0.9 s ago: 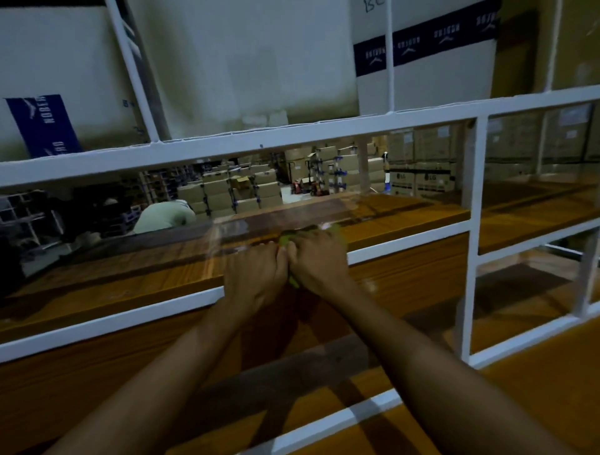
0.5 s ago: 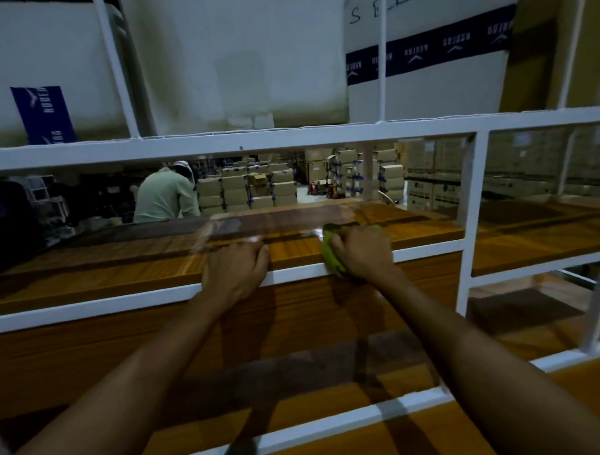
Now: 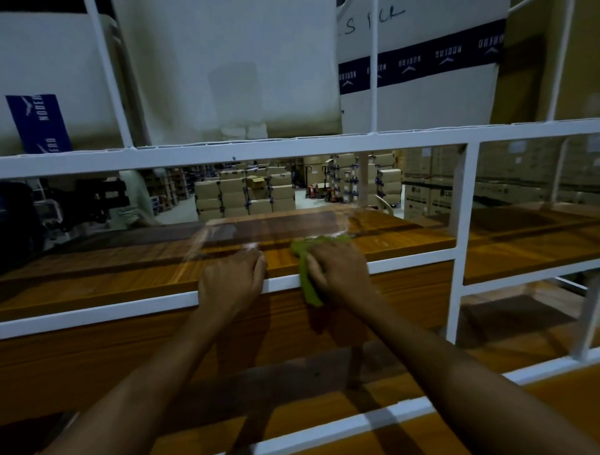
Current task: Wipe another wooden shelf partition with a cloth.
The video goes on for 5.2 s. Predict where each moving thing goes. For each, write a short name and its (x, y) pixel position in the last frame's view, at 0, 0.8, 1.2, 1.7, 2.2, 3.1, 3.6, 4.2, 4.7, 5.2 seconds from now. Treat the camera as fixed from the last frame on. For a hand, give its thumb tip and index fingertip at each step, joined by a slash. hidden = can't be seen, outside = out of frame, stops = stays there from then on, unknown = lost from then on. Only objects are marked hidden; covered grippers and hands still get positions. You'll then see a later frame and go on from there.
green cloth: (315, 265) (359, 311) (337, 316) (364, 282) (372, 238) (424, 305) (415, 237) (385, 219) (373, 216) (406, 243)
left hand: (263, 255)/(259, 264) (307, 267)/(305, 255) (306, 267)/(305, 253) (330, 254)/(319, 242) (351, 256)/(341, 240) (378, 259)/(360, 237) (373, 229)/(361, 232) (371, 230)/(363, 245) (375, 228)/(362, 250) (372, 240)/(360, 255)
right hand: (309, 253)/(308, 251) (337, 315)/(362, 293) (315, 325)/(334, 299) (342, 296)/(355, 264) (342, 244)/(342, 248) (397, 324)/(412, 297) (389, 220)/(391, 237) (370, 224)/(365, 224) (373, 217)/(371, 218) (405, 232)/(397, 243)

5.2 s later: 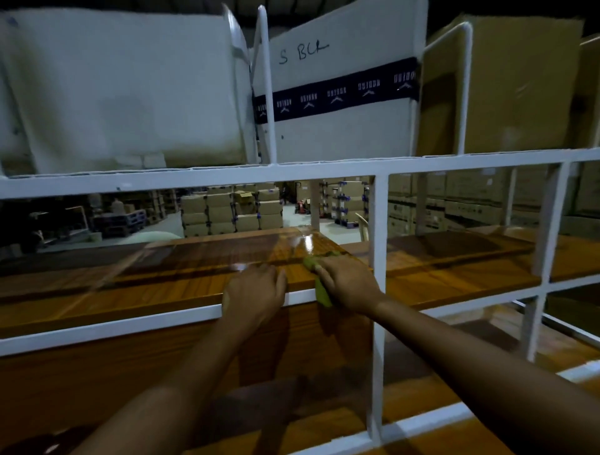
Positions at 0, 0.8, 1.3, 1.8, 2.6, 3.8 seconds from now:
green cloth: (322, 274) (339, 332) outside outside outside outside
left hand: (282, 272)/(274, 286) (290, 326)/(277, 289) outside outside outside outside
right hand: (316, 263)/(316, 273) (353, 291)/(329, 304) outside outside outside outside

